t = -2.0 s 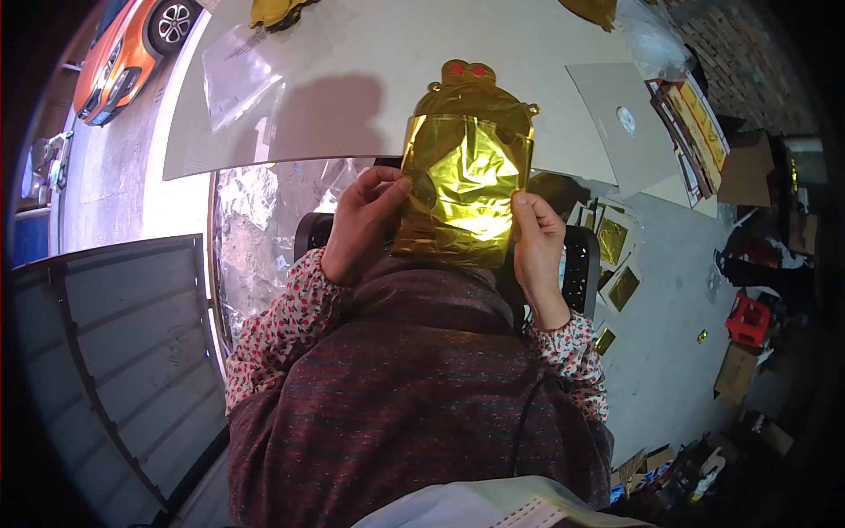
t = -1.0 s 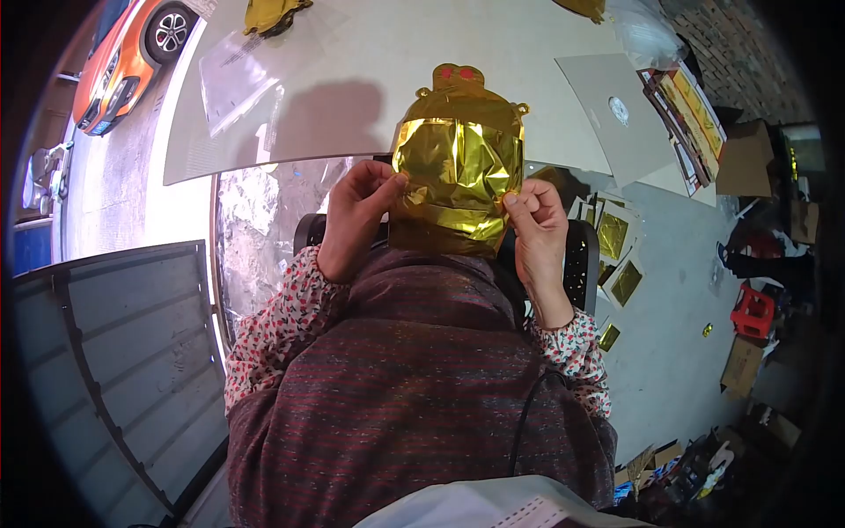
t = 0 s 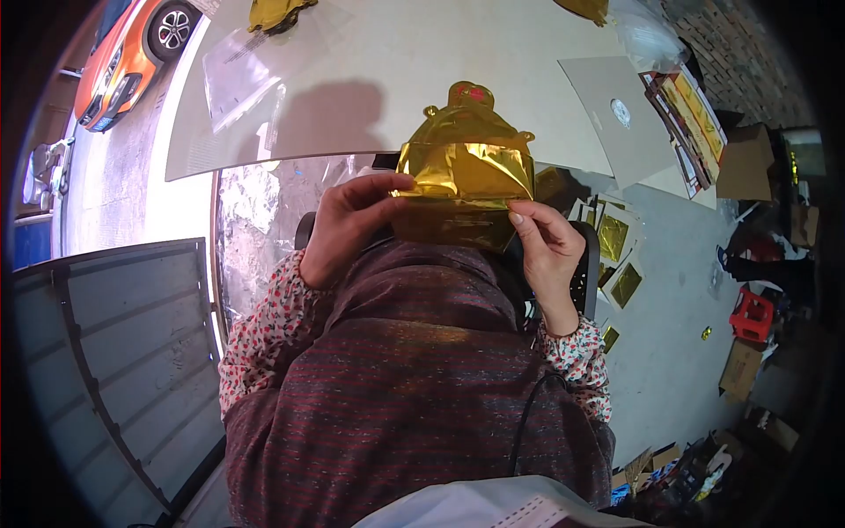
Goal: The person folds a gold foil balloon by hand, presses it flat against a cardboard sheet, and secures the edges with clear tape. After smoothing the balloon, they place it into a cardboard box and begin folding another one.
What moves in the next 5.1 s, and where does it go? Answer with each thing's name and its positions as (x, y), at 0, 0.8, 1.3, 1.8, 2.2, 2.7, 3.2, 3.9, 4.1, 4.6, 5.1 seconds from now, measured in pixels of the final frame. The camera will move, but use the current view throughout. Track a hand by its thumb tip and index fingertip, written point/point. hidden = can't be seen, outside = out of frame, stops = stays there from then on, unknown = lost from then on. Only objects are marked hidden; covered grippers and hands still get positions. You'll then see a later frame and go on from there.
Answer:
gold foil balloon: (462, 178) (455, 219) (450, 210) (446, 193) (445, 204) (442, 207) (437, 194) (432, 187) (467, 143) (452, 134) (460, 152)
left hand: (404, 206)/(409, 187) (385, 242)/(389, 231) (386, 185)/(383, 173) (377, 172)/(373, 166) (383, 174)/(384, 159) (378, 162)/(396, 166) (377, 141)/(390, 146) (431, 88)/(453, 121) (362, 89)/(444, 116) (419, 142)/(434, 117) (413, 153)/(435, 132)
right hand: (513, 215)/(511, 202) (523, 231)/(521, 223) (522, 193)/(525, 167) (512, 192)/(514, 172) (519, 177)/(518, 179) (508, 183)/(514, 190) (509, 177)/(522, 164) (475, 171)/(467, 172) (516, 133)/(499, 134) (493, 132)/(484, 143) (537, 110)/(511, 122)

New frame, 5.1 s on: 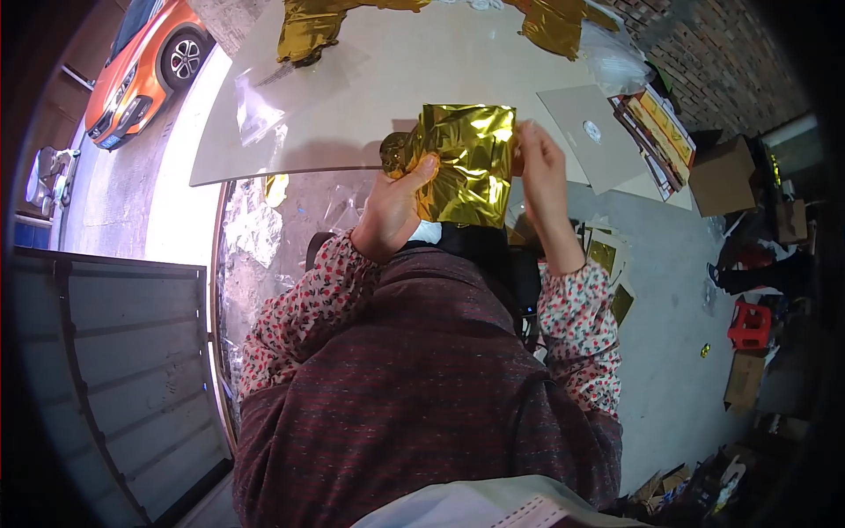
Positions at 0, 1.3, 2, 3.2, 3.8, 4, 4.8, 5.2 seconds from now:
gold foil balloon: (462, 161) (438, 153) (459, 149) (456, 185) (453, 191) (445, 177) (449, 158) (445, 161)
left hand: (427, 159)/(443, 145) (407, 151)/(424, 139) (376, 140)/(422, 136) (425, 178)/(443, 152) (424, 198)/(429, 193) (423, 177)/(432, 157) (420, 176)/(425, 165) (414, 177)/(407, 179)
right hand: (520, 126)/(501, 138) (485, 155)/(482, 174) (490, 145)/(482, 158) (480, 173)/(459, 177) (469, 172)/(449, 177) (467, 164)/(447, 167) (466, 166)/(448, 161) (468, 169)/(453, 167)

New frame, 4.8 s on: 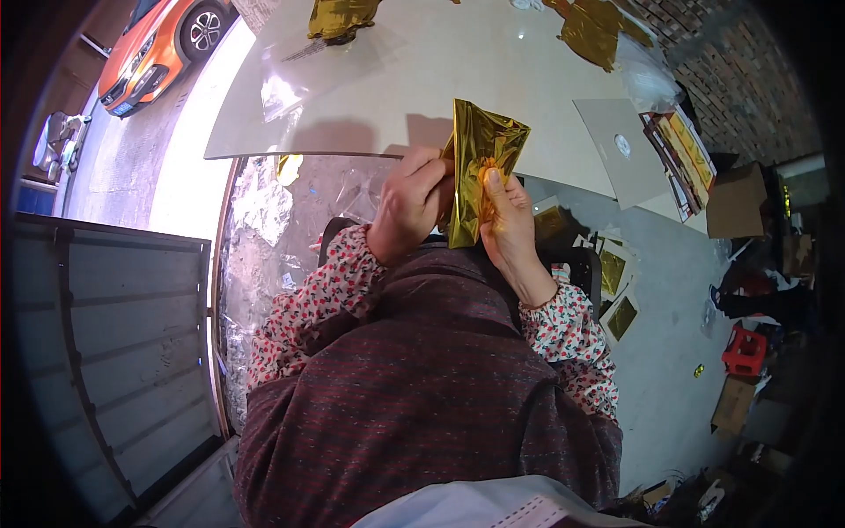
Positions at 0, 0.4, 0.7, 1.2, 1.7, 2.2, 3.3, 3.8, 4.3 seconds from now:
gold foil balloon: (479, 161) (473, 163) (469, 166) (459, 171) (478, 190) (474, 167) (464, 140) (454, 139) (461, 143)
left hand: (448, 177)/(454, 166) (440, 176)/(431, 177) (438, 166)/(443, 160) (428, 170)/(438, 167) (451, 186)/(461, 191) (443, 175)/(458, 171) (437, 162)/(445, 147) (428, 157)/(438, 145) (434, 162)/(444, 151)
right hand: (495, 171)/(476, 163) (496, 173)/(480, 170) (495, 172)/(478, 173) (491, 177)/(471, 175) (528, 139)/(515, 140) (515, 189)/(507, 186) (491, 189)/(488, 196) (522, 189)/(508, 185) (492, 184)/(482, 185)

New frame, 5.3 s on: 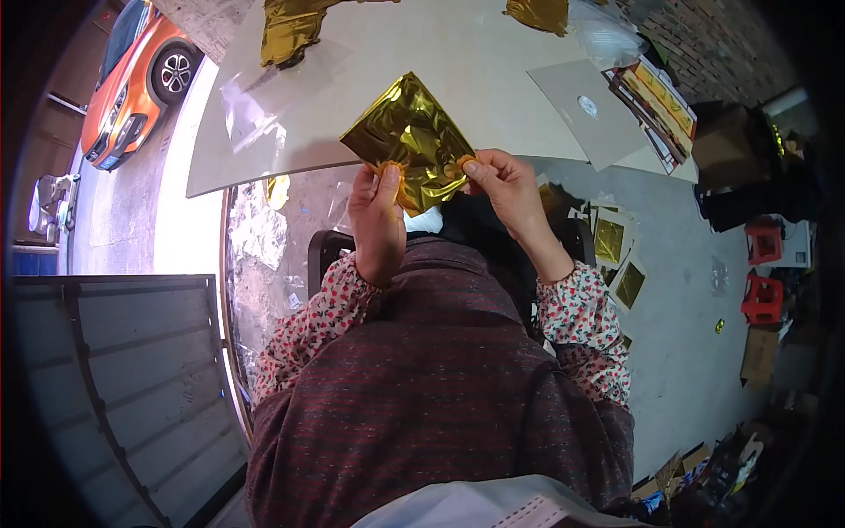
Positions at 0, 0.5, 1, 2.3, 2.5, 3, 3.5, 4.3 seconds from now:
gold foil balloon: (411, 143) (438, 154) (462, 164) (488, 179) (502, 119) (460, 90) (455, 89) (362, 51)
grey cardboard sheet: (586, 111) (586, 111) (586, 111) (586, 111) (586, 111) (518, 99) (484, 112) (399, 87)
left hand: (390, 168)/(391, 150) (413, 169)/(421, 152) (437, 181)/(452, 172) (454, 179)/(467, 187) (471, 120)/(490, 125) (428, 94)/(441, 96) (427, 95)/(441, 94) (329, 62)/(340, 71)
right hand: (469, 161)/(461, 160) (483, 144)/(473, 146) (488, 145)/(477, 153) (577, 103)/(570, 98) (603, 148)/(615, 129) (463, 179)/(481, 146) (460, 189)/(470, 156) (447, 176)/(439, 114)

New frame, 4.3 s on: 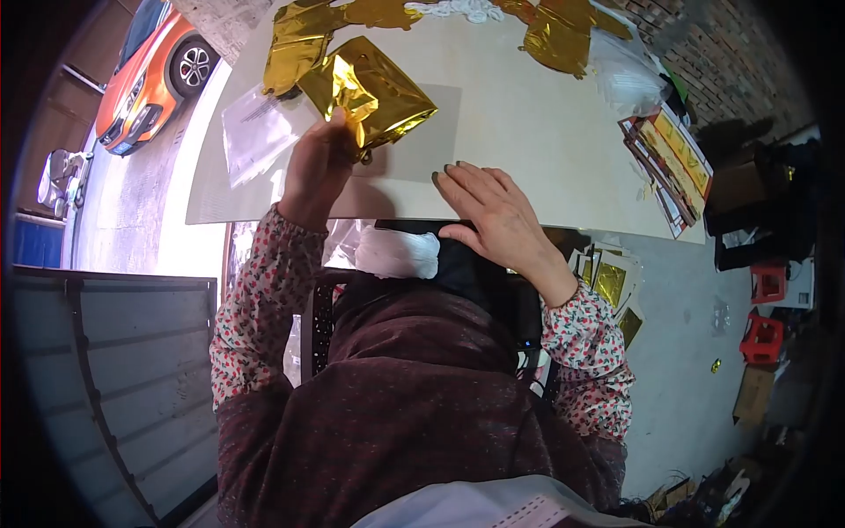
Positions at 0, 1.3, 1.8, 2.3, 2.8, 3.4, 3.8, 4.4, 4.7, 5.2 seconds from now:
gold foil balloon: (368, 95) (456, 135) (453, 143) (451, 145) (458, 143) (453, 140) (446, 138) stops
grey cardboard sheet: (407, 135) (454, 143) stops
left hand: (334, 105)/(344, 117) (437, 130)/(450, 136) (438, 132)/(449, 141) (425, 154)/(434, 104) (420, 180)/(427, 104) (422, 176)/(424, 99) (413, 174)/(431, 113) (407, 157)/(417, 117) (405, 165)/(416, 127) (417, 170)/(416, 107)
right hand: (447, 237)/(444, 173) (460, 124)/(464, 88) unknown

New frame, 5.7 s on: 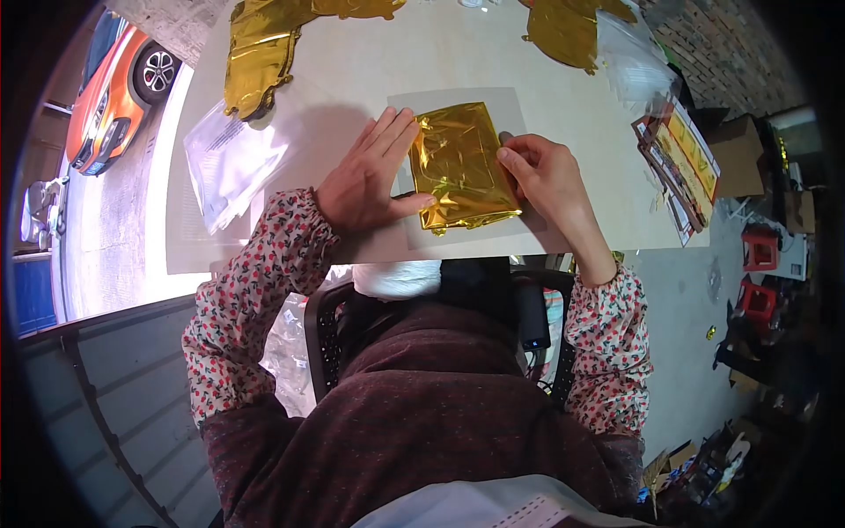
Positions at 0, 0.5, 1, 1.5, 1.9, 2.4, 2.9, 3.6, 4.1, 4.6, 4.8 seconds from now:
right hand: (503, 149)/(506, 154) (490, 112)/(488, 132) (484, 120)/(490, 136) (478, 96)/(471, 103) (475, 101)/(478, 107) (482, 115)/(486, 118) (483, 118)/(492, 117) (448, 176)/(480, 118) (473, 144)/(475, 101) (505, 216)/(512, 162) (497, 221)/(511, 162)

